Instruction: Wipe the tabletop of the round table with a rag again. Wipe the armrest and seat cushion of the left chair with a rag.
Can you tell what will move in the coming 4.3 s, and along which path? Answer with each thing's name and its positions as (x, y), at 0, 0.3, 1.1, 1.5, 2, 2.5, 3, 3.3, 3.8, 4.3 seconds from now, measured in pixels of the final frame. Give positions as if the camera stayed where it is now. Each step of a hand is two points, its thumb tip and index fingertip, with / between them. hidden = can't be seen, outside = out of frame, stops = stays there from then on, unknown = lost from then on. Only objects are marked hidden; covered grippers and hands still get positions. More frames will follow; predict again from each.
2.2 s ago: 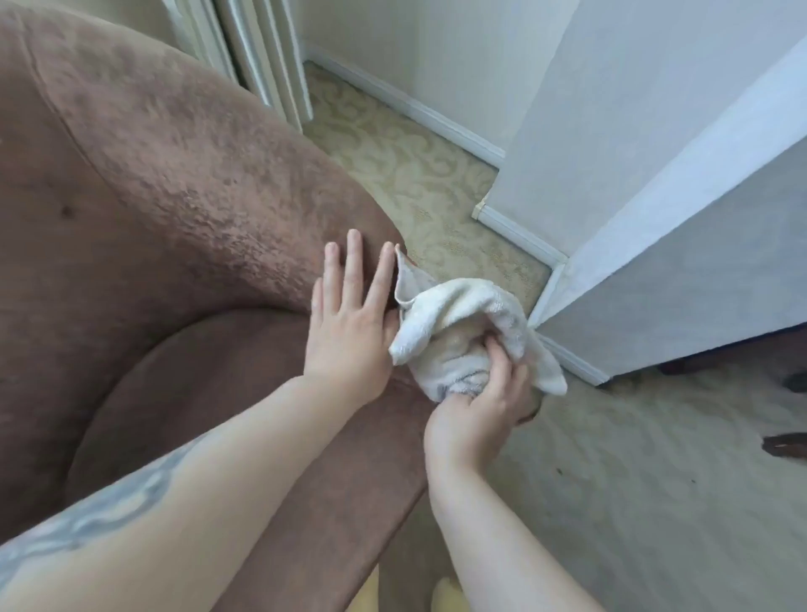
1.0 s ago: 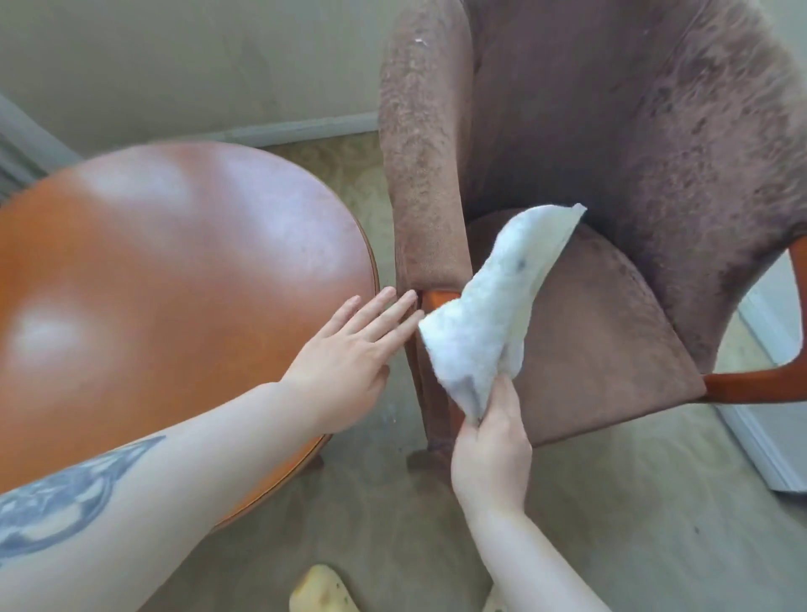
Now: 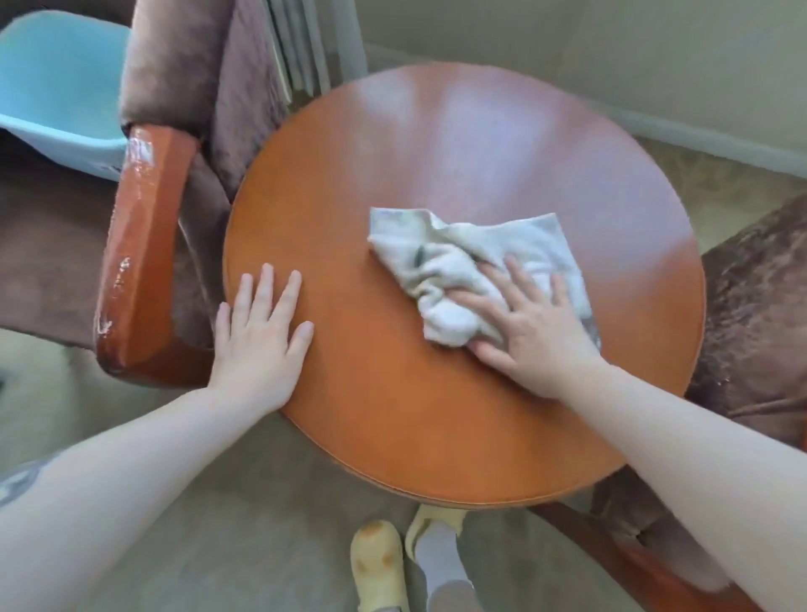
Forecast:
white rag: (477, 268) (414, 300) (383, 101) (547, 75) (399, 237) (415, 327) (534, 286) (478, 263) (174, 111) (106, 107)
left hand: (306, 318)/(292, 267) (330, 280)/(317, 228) (364, 342)/(302, 224) (363, 340)/(304, 226) (321, 271)/(305, 226) (300, 282)/(306, 251) (342, 329)/(302, 252) (319, 356)/(314, 257) (140, 42)/outside (155, 76)/(176, 3)
right hand: (469, 339)/(451, 289) (404, 401)/(375, 349) (381, 147)/(363, 109) (512, 108)/(529, 67) (354, 312)/(360, 250) (342, 372)/(369, 316) (458, 280)/(500, 244) (467, 327)/(458, 268) (163, 123)/(180, 67) (60, 95)/(124, 68)

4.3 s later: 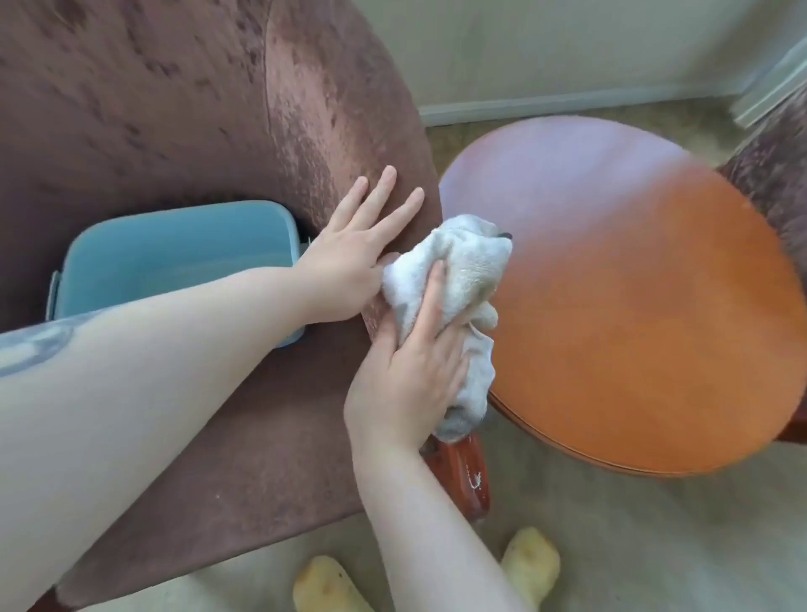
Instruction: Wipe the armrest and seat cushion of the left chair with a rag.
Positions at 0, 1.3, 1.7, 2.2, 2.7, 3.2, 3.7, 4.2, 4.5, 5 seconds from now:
white rag: (454, 297) (444, 449) (407, 323) (439, 335) (374, 350) (320, 375) (122, 412) (122, 412) (120, 509) outside
left hand: (400, 249)/(421, 184) (398, 328)/(402, 259) (391, 321)/(385, 275) (412, 325)/(429, 269) (254, 435)/(256, 384) (182, 480)/(189, 428) (10, 525)/(19, 459) (7, 523)/outside outside outside
right hand: (395, 306)/(449, 258) (508, 532)/(460, 506) (423, 375)/(412, 356) (440, 370)/(447, 327) (339, 413)/(319, 371) (283, 411)/(292, 375) (87, 443)/(112, 405) (112, 469)/(109, 428) (168, 514)/(137, 519) outside

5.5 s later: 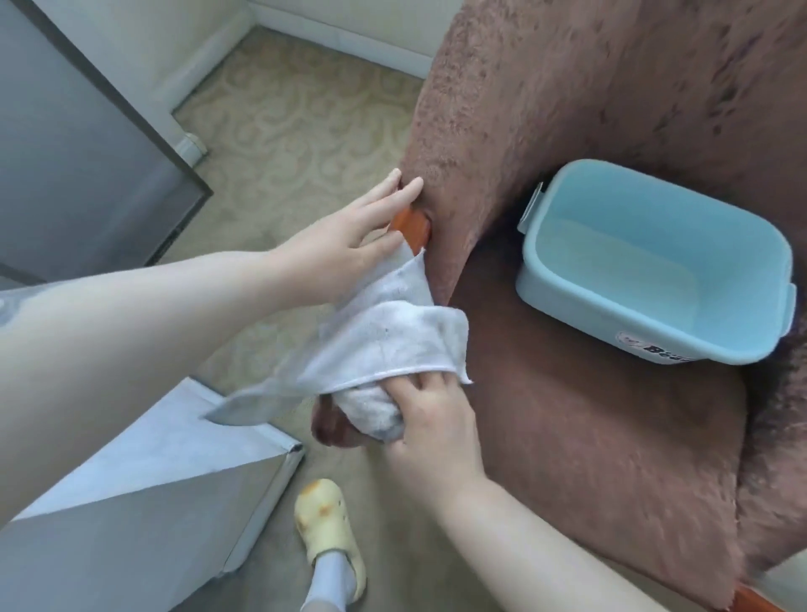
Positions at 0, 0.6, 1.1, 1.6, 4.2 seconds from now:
white rag: (378, 347) (354, 310) (368, 384) (396, 441) (391, 402)
left hand: (401, 238)/(425, 185) (371, 206)/(408, 254) (412, 269)/(395, 202) (398, 265)/(389, 199) (428, 285)/(402, 227)
right hand: (386, 412)/(364, 359) (373, 340)/(354, 292) (365, 402)/(383, 368) (396, 425)/(396, 417) (432, 475)/(378, 444)

